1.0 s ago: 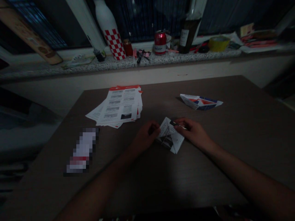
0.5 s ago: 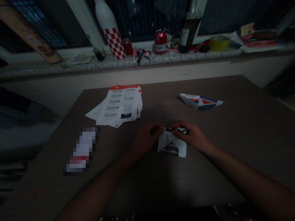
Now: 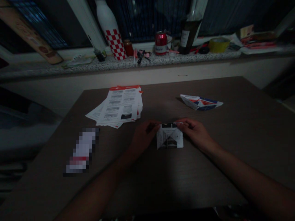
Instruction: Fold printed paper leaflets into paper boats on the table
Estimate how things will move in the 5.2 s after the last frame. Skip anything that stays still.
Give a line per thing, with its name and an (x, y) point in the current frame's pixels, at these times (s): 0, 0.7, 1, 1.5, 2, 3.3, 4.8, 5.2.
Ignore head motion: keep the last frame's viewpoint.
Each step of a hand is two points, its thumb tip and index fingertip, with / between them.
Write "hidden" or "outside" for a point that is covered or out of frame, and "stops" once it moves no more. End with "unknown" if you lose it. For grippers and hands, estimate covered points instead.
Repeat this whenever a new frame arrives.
partly folded black-and-white printed leaflet: (170, 136) (170, 137) (166, 137) (168, 136) (169, 135) (167, 138) (163, 137) (163, 137)
right hand: (176, 124)/(174, 124) (176, 124)/(175, 126) (177, 123)/(174, 124) (178, 122)/(179, 126) (175, 125)/(173, 126) (175, 126)/(171, 128) (170, 137)/(162, 128) (170, 137)/(161, 128)

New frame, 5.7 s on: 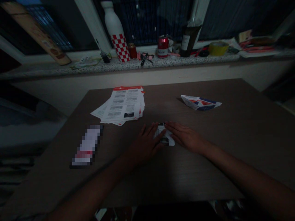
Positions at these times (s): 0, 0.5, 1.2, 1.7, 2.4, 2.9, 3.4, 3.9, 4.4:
partly folded black-and-white printed leaflet: (163, 134) (163, 134) (163, 134) (166, 133) (167, 134) (168, 133) (170, 131) stops
left hand: (163, 146)/(166, 131) (162, 145)/(165, 130) (159, 141)/(165, 131) (160, 141)/(166, 132) (164, 144)/(166, 132) (164, 142)/(165, 130) stops
right hand: (171, 137)/(163, 126) (172, 140)/(165, 126) (172, 139)/(165, 126) (172, 133)/(166, 123) (171, 133)/(164, 123) (170, 131)/(163, 123) (166, 121)/(162, 120) (166, 122)/(162, 121) (167, 118)/(166, 118)

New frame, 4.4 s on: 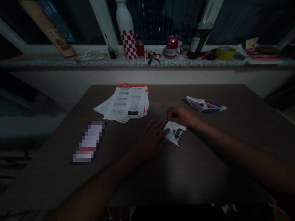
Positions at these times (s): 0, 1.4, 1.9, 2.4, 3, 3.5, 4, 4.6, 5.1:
partly folded black-and-white printed leaflet: (173, 132) (173, 131) (173, 132) (172, 131) (172, 132) (170, 131) (168, 136) (169, 134) (172, 129)
left hand: (168, 141)/(170, 130) (167, 141)/(170, 130) (167, 140)/(170, 130) (167, 141)/(170, 130) (167, 141)/(170, 130) (168, 143)/(170, 132) (166, 149)/(168, 136) (159, 140)/(162, 134) (158, 135)/(159, 131)
right hand: (170, 118)/(169, 119) (169, 119)/(169, 118) (170, 125)/(170, 125) (174, 137)/(174, 135) (179, 147)/(174, 138) (178, 146)/(170, 136) (181, 141)/(173, 131) (182, 137)/(175, 131) (186, 129)/(183, 128)

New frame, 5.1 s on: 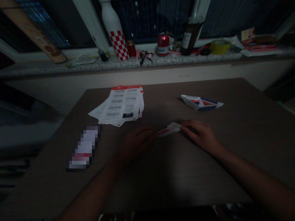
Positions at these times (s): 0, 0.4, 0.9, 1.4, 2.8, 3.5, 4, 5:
partly folded black-and-white printed leaflet: (168, 130) (167, 131) (167, 134) (167, 137) (167, 140) (172, 125) (171, 128) (170, 136)
left hand: (153, 136)/(155, 133) (153, 131)/(153, 130) (154, 134)/(154, 134) (154, 134)/(155, 134) (160, 144)/(161, 140) (160, 129)/(158, 128) (165, 128)/(164, 124) (165, 130)/(164, 129)
right hand: (182, 129)/(179, 128) (180, 127)/(177, 125) (179, 131)/(176, 131) (179, 134)/(174, 131) (171, 140)/(167, 135) (175, 129)/(174, 123) (172, 133)/(174, 127) (175, 129)/(177, 128)

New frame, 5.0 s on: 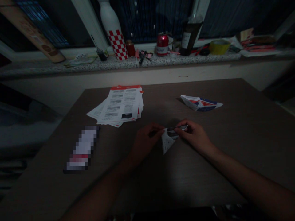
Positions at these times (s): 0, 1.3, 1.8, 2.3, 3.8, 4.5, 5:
right hand: (174, 129)/(176, 128) (181, 122)/(179, 126) (181, 121)/(179, 126) (178, 124)/(176, 128) (180, 123)/(177, 132) (174, 129)/(174, 136) (175, 128)/(176, 136)

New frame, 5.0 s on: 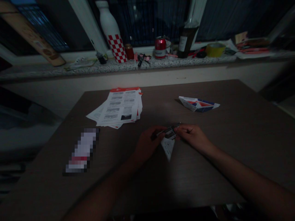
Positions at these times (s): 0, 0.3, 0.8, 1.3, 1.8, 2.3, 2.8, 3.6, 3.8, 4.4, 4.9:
partly folded black-and-white printed leaflet: (169, 141) (169, 140) (168, 139) (169, 138) (168, 135) (168, 135) (169, 134) (169, 136) (169, 138) (168, 138) (169, 142)
left hand: (164, 134)/(166, 129) (164, 134)/(166, 129) (163, 133)/(164, 128) (164, 134)/(166, 131) (163, 132)/(165, 131) (162, 131)/(164, 130) (165, 136)/(164, 135) (161, 130)/(161, 129) (161, 134)/(162, 133) (163, 137)/(164, 137) (168, 139)/(165, 139)
right hand: (174, 129)/(175, 137) (177, 125)/(172, 130) (175, 127)/(171, 131) (172, 132)/(173, 138) (171, 133)/(170, 138) (172, 132)/(172, 138) (174, 131)/(173, 136) (173, 133)/(171, 135) (173, 135)/(171, 137) (172, 135)/(171, 136) (171, 138)/(170, 139)

